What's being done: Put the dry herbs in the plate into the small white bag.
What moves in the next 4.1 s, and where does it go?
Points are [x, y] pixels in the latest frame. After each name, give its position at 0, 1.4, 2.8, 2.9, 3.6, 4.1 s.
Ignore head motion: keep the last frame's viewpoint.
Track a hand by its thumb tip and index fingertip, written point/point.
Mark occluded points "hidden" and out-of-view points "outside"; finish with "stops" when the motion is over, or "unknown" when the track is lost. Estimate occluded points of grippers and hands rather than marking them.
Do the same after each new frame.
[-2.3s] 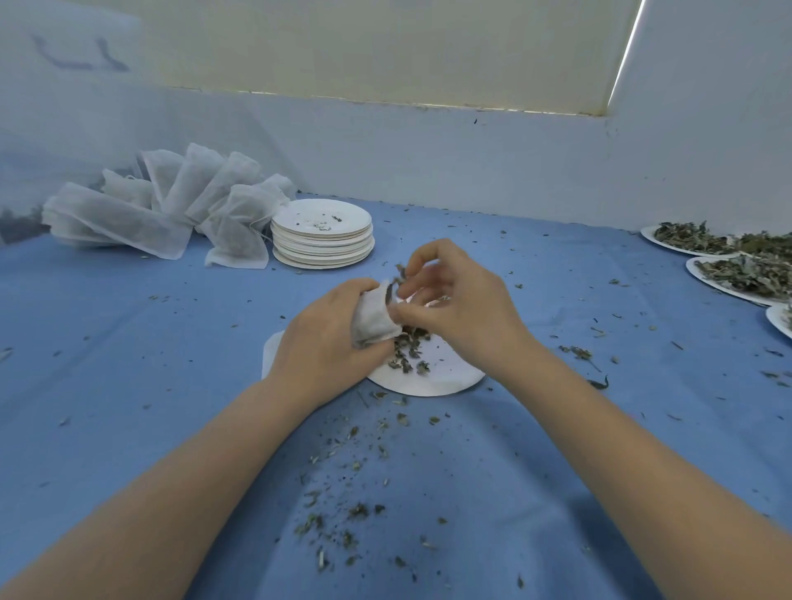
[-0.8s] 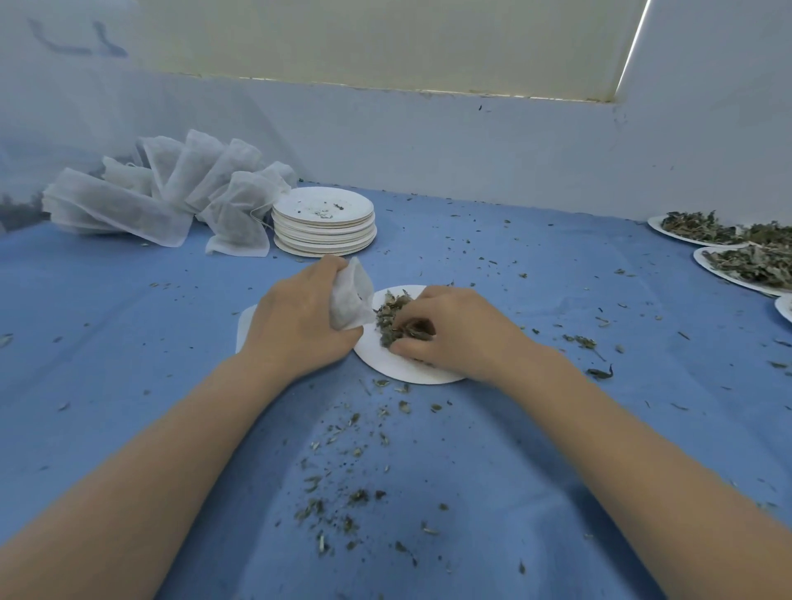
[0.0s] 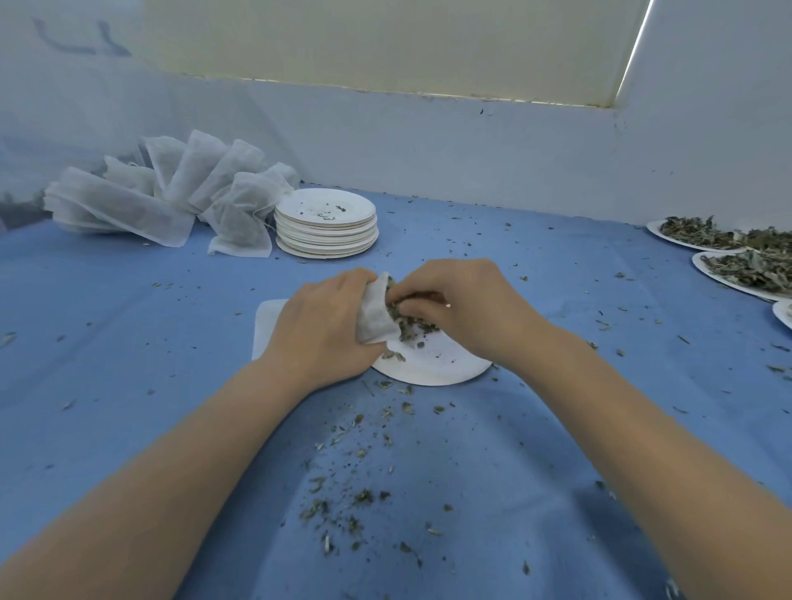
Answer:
small white mesh bag: [372, 313] [377, 297] [376, 304] [379, 302] [376, 296] [343, 279]
dry herbs: [407, 313] [415, 325] [417, 283] [410, 288] [398, 335] [396, 319]
left hand: [382, 334]/[371, 278] [394, 316]/[386, 249] [376, 325]/[375, 268] [382, 324]/[377, 267] [396, 310]/[387, 264] [356, 297]/[338, 254]
right hand: [400, 302]/[380, 297] [399, 298]/[390, 266] [410, 282]/[403, 271] [401, 290]/[396, 283] [361, 298]/[384, 318] [371, 329]/[381, 301]

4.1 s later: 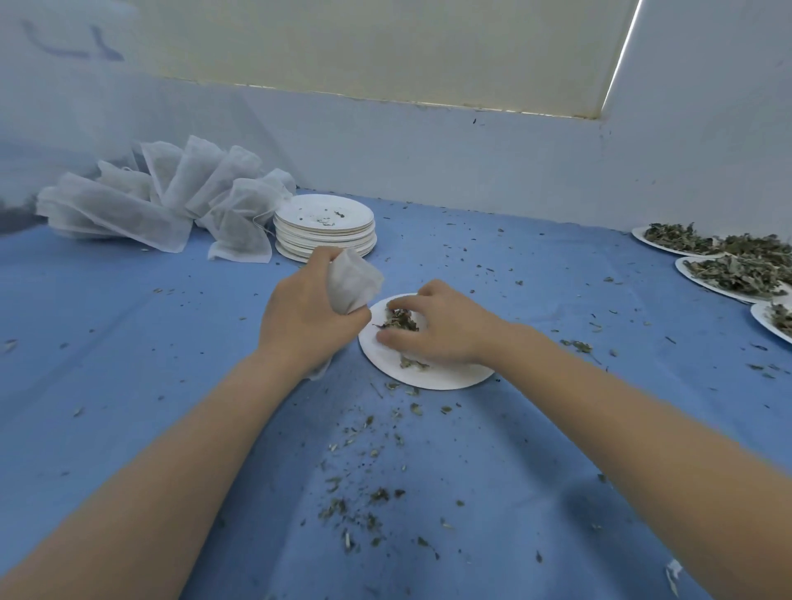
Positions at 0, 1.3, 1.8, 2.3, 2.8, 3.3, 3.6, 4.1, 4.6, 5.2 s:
small white mesh bag: [349, 285] [374, 299] [370, 297] [378, 287] [366, 298] [325, 275] [270, 224] [247, 201] [244, 196] [242, 209]
white paper plate: [427, 341] [427, 341] [427, 341] [427, 341] [435, 340] [406, 299] [354, 209] [326, 209] [320, 204] [326, 210]
dry herbs: [400, 323] [407, 268] [402, 294] hidden hidden hidden hidden hidden hidden hidden
left hand: [362, 302]/[345, 260] [376, 321]/[369, 265] [398, 314]/[378, 270] [407, 308]/[389, 267] [388, 327]/[362, 276] [346, 288]/[313, 255] [271, 227]/[235, 204] [256, 224]/[226, 206] [252, 229]/[208, 200] [509, 289]/[490, 247]
right hand: [377, 333]/[384, 306] [401, 272]/[383, 267] [386, 278]/[370, 289] [402, 269]/[376, 275] [415, 345]/[449, 286] [380, 337]/[447, 278] [322, 233]/[402, 202] [299, 221]/[369, 201] [286, 211]/[354, 184] [518, 272]/[597, 235]

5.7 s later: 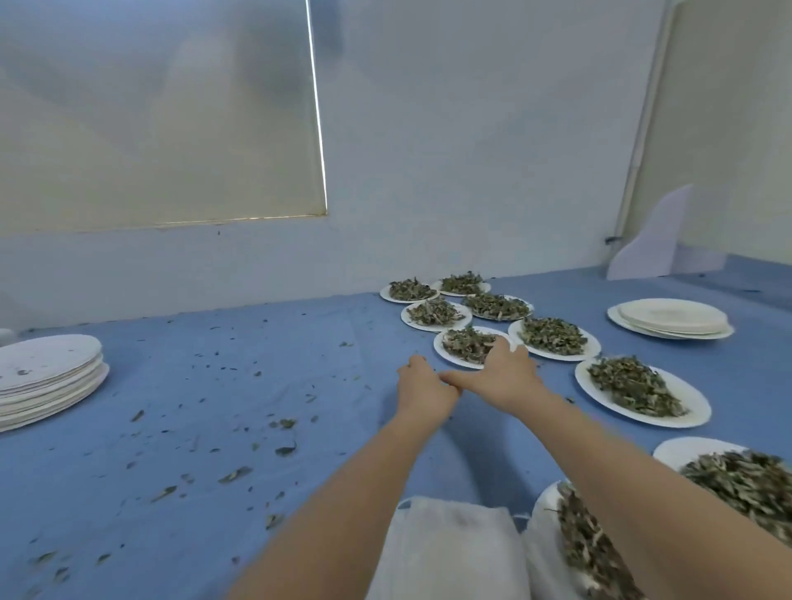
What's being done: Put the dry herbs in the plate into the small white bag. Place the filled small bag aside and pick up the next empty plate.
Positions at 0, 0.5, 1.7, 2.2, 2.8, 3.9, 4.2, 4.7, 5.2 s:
white paper plate: [475, 348] [474, 344] [63, 482] [46, 500] stops
small white mesh bag: [452, 544] [452, 544] [452, 544] [452, 544] [458, 552] [236, 437] [160, 426] [131, 431] [131, 446]
dry herbs: [470, 344] [474, 340] [41, 485] outside stops
left hand: [454, 382]/[424, 364] [487, 369]/[424, 325] [90, 521]/outside [151, 488]/[87, 457] [450, 529]/[409, 504] [237, 330]/[261, 351] [161, 321]/[145, 319] [129, 328]/[147, 332] [135, 354]/[156, 358]
right hand: [435, 369]/[495, 342] [460, 357]/[513, 344] [21, 519]/[152, 441] [111, 469]/[201, 405] [444, 497]/[466, 521] [238, 352]/[250, 349] [157, 336]/[174, 351] [134, 375]/[169, 387] [124, 383]/[139, 415]

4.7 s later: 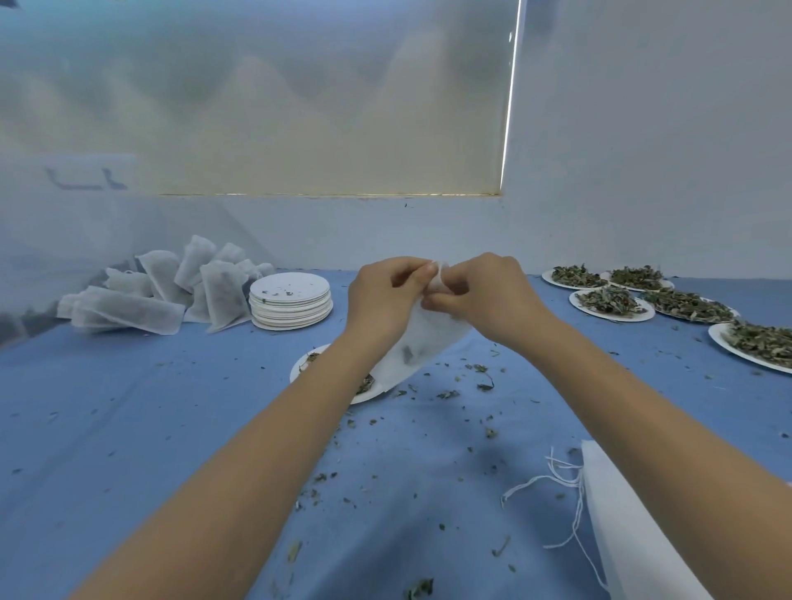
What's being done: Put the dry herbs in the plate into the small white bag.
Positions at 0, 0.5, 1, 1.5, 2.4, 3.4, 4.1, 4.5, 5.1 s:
small white mesh bag: [417, 336] [410, 349] [345, 347] [302, 362] [313, 361] [306, 361] [309, 357] [312, 348] [318, 351]
dry herbs: [361, 382] [361, 382] [361, 382] [338, 372] [332, 367] [338, 373] [340, 366] [340, 374] [340, 374]
left hand: [432, 262]/[443, 266] [430, 282]/[441, 287] [344, 366]/[338, 304] [300, 369]/[296, 331] [317, 369]/[305, 331] [310, 364]/[302, 335] [315, 364]/[304, 333] [318, 355]/[296, 346] [326, 358]/[310, 340]
right hand: [424, 297]/[463, 307] [423, 300]/[421, 327] [328, 309]/[307, 324] [330, 364]/[333, 339] [310, 356]/[310, 333] [332, 383]/[330, 358] [324, 339]/[318, 335] [303, 345]/[303, 323] [310, 349]/[302, 335]

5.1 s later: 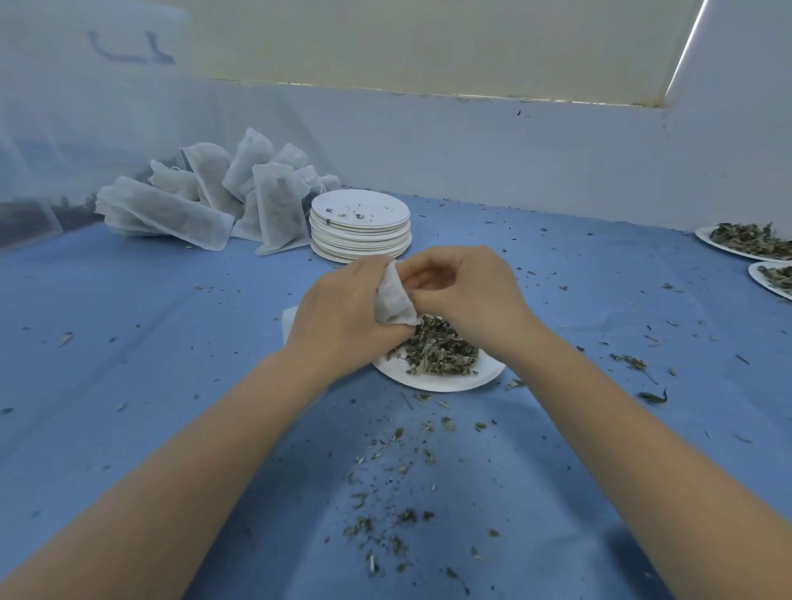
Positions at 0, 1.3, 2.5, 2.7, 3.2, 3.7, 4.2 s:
small white mesh bag: [392, 298] [389, 302] [403, 303] [382, 286] [362, 292] [368, 297] [385, 301]
dry herbs: [437, 346] [430, 321] [436, 351] [436, 351] [422, 342] [425, 332] [431, 344]
left hand: [415, 316]/[394, 286] [399, 320]/[391, 268] [420, 334]/[415, 266] [380, 313]/[380, 254] [362, 317]/[358, 266] [366, 321]/[360, 270] [398, 326]/[388, 278]
right hand: [396, 302]/[390, 280] [413, 286]/[405, 272] [407, 315]/[385, 304] [422, 279]/[409, 255] [412, 346]/[408, 297] [426, 317]/[424, 313] [401, 300]/[375, 278]

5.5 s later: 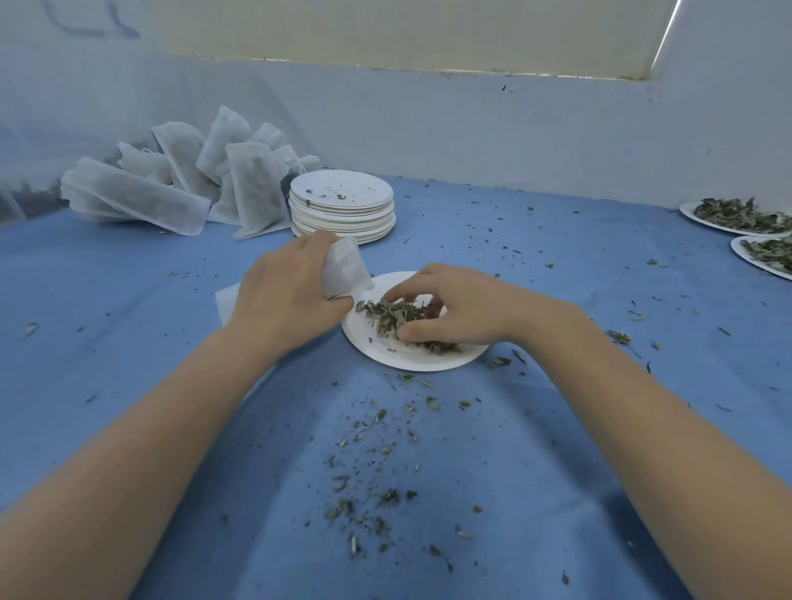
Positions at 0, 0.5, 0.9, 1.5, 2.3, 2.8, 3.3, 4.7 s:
white paper plate: [416, 322] [416, 322] [416, 322] [416, 322] [416, 322] [416, 322] [416, 322] [373, 221]
small white mesh bag: [343, 271] [356, 282] [370, 275] [370, 274] [347, 256] [351, 265] [351, 269] [269, 223]
dry herbs: [400, 320] [393, 268] [436, 341] [436, 341] [436, 341] [430, 338] [422, 344] hidden
left hand: [346, 291]/[332, 249] [355, 307]/[352, 253] [391, 297]/[367, 265] [392, 292]/[368, 255] [344, 282]/[335, 233] [349, 289]/[338, 236] [349, 295]/[340, 247] [291, 227]/[251, 190]
right hand: [392, 330]/[378, 297] [403, 265]/[393, 259] [379, 273]/[371, 255] [376, 268]/[361, 254] [388, 293]/[391, 286] [398, 310]/[394, 314] [423, 348]/[403, 343] [349, 270]/[409, 197]

